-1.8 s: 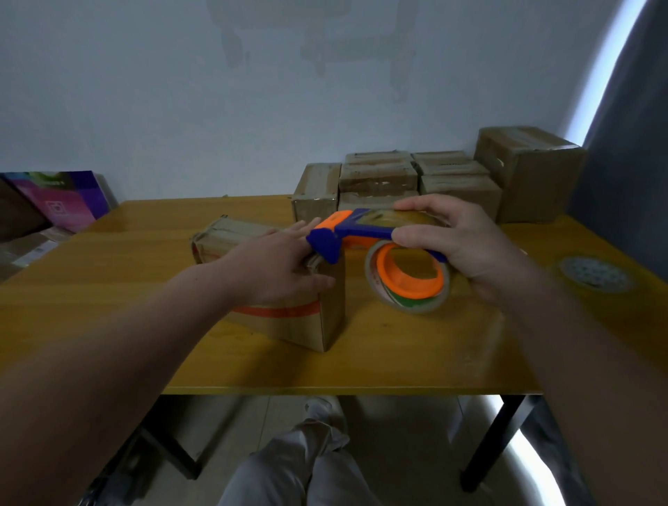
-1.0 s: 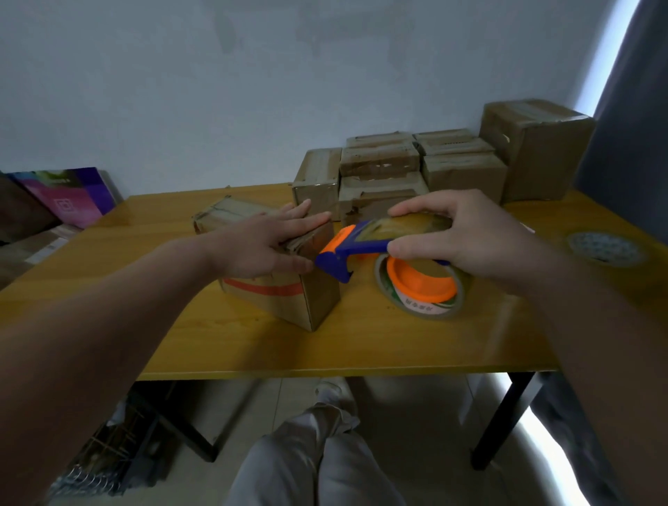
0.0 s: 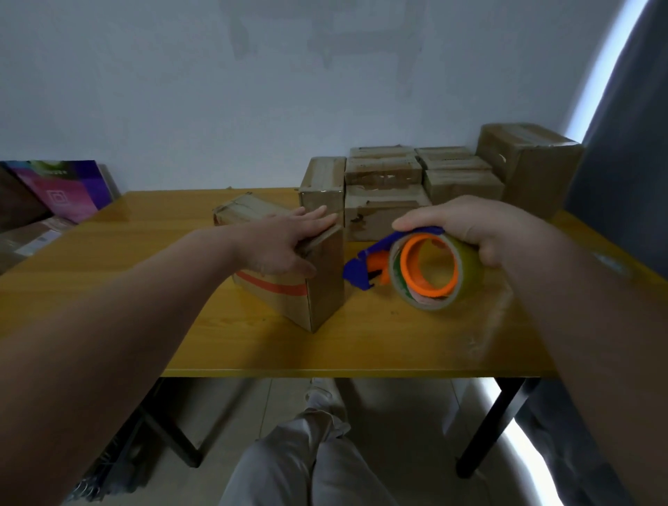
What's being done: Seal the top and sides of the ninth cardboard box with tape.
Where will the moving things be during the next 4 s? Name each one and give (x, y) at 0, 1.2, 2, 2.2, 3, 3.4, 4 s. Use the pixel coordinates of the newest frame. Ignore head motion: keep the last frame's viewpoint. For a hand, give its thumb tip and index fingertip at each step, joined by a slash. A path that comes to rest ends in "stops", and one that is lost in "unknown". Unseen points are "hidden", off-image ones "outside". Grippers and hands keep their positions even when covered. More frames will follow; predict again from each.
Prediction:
cardboard box with red print: (282, 264) (307, 261) (306, 254) stops
blue and orange tape dispenser: (415, 266) (345, 227) (367, 197) (363, 201) (383, 227) (371, 232) (376, 241)
left hand: (318, 268)/(341, 210) (288, 261)/(300, 226) (297, 184)/(303, 202) (295, 196)/(297, 201) (258, 226)/(251, 235) (260, 231)/(249, 243) (268, 252)/(268, 272)
right hand: (388, 228)/(404, 234) (363, 242)/(361, 220) (388, 237)/(385, 184) (382, 234)/(381, 183) (396, 241)/(369, 181) (389, 247)/(361, 189) (390, 254)/(369, 194)

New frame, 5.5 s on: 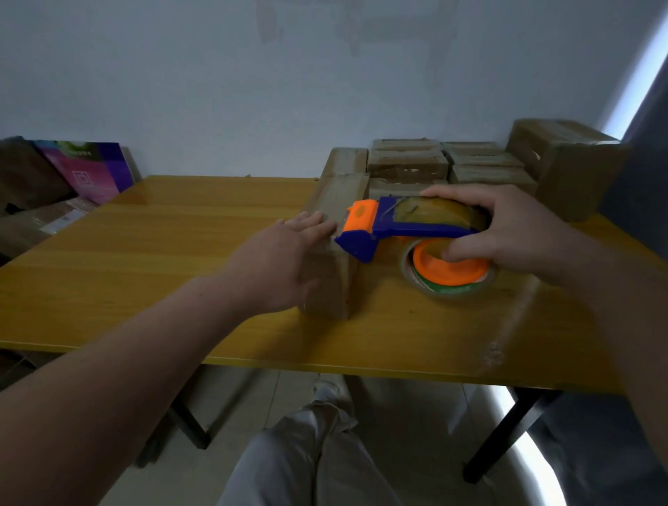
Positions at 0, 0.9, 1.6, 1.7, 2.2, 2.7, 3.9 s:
blue and orange tape dispenser: (424, 240) (438, 273) (417, 273) (420, 276) (421, 290) stops
left hand: (325, 280)/(341, 210) (332, 281)/(357, 214) (338, 253)/(362, 209) (336, 252)/(362, 210) (322, 246)/(337, 228) (330, 247)/(339, 231) (321, 251)/(327, 208)
right hand: (435, 255)/(414, 190) (428, 269)/(408, 235) (417, 282)/(414, 242) (410, 299)/(408, 258) (348, 233)/(343, 226) (339, 248)/(334, 229) (334, 235)/(338, 233)

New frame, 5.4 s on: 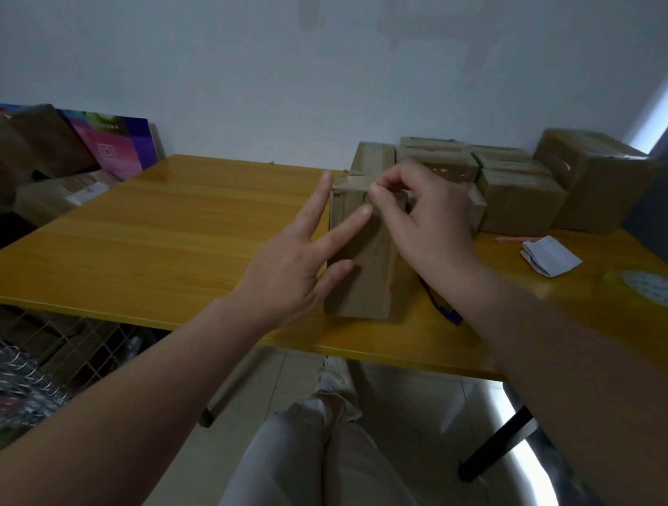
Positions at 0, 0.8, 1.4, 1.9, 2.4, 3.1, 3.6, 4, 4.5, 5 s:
cardboard box with red print: (363, 246) (359, 258) (365, 257) (371, 259) (360, 248) (375, 252) (366, 243) stops
blue and orange tape dispenser: (447, 303) (447, 303) (450, 288) (452, 279) (471, 244) (451, 210) (446, 187) (444, 190) (486, 226) (471, 231)
left hand: (356, 259)/(363, 200) (322, 211)/(355, 226) (334, 211)/(356, 228) (408, 222)/(359, 188) (327, 235)/(350, 202) (385, 245)/(394, 212) (331, 155)/(337, 181) (351, 184)/(351, 192) (303, 202)/(303, 208) (308, 215)/(304, 227)
right hand: (377, 182)/(376, 187) (368, 306)/(329, 236) (378, 317)/(341, 254) (426, 275)/(446, 261) (487, 222)/(479, 204) (446, 181)/(479, 169) (450, 200)/(459, 144) (451, 210)/(449, 145) (499, 244)/(477, 174) (479, 247)/(465, 184)

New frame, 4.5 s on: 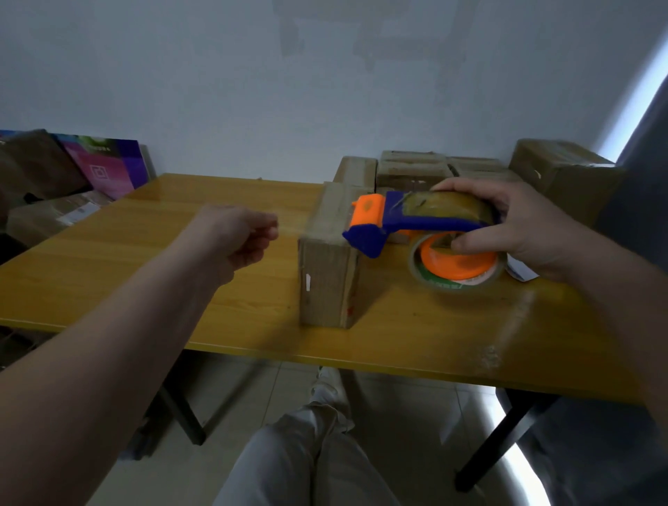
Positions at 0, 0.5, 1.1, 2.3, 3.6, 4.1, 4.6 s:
blue and orange tape dispenser: (432, 236) (425, 241) (420, 256) (400, 256) (421, 278) (412, 268) (403, 287)
left hand: (276, 217)/(276, 223) (282, 229)/(279, 241) (290, 245)/(289, 270) (319, 280)/(347, 221) (309, 261)/(342, 215) (318, 243)/(345, 212) (318, 245)/(327, 232)
right hand: (452, 252)/(429, 188) (440, 255)/(421, 197) (439, 275)/(420, 214) (408, 271)/(401, 212) (409, 262)/(412, 261) (410, 268)/(411, 235) (355, 234)/(345, 217)

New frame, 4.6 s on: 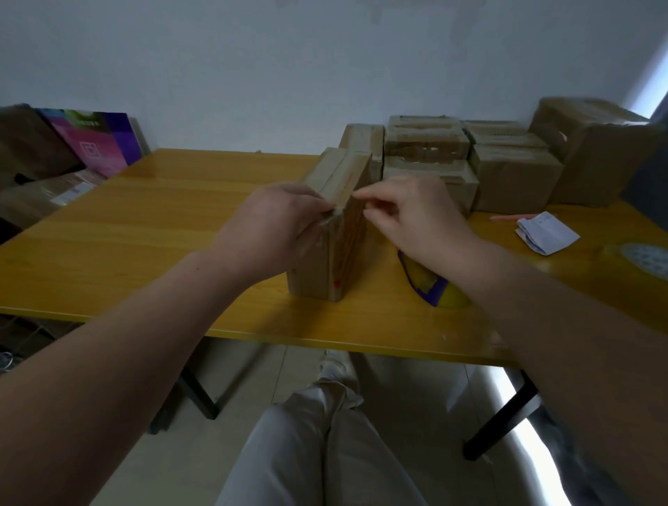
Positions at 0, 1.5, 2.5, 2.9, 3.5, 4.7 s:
cardboard box with red print: (329, 223) (322, 225) (329, 210) (335, 207) (314, 233) (326, 236)
left hand: (323, 220)/(333, 206) (314, 228)/(316, 203) (324, 164)/(291, 107) (362, 194)/(329, 107) (305, 203)/(296, 165) (307, 288)/(348, 234)
right hand: (364, 207)/(352, 189) (322, 219)/(326, 215) (338, 114)/(345, 133) (345, 107)/(351, 126) (314, 169)/(316, 169) (347, 283)/(324, 194)

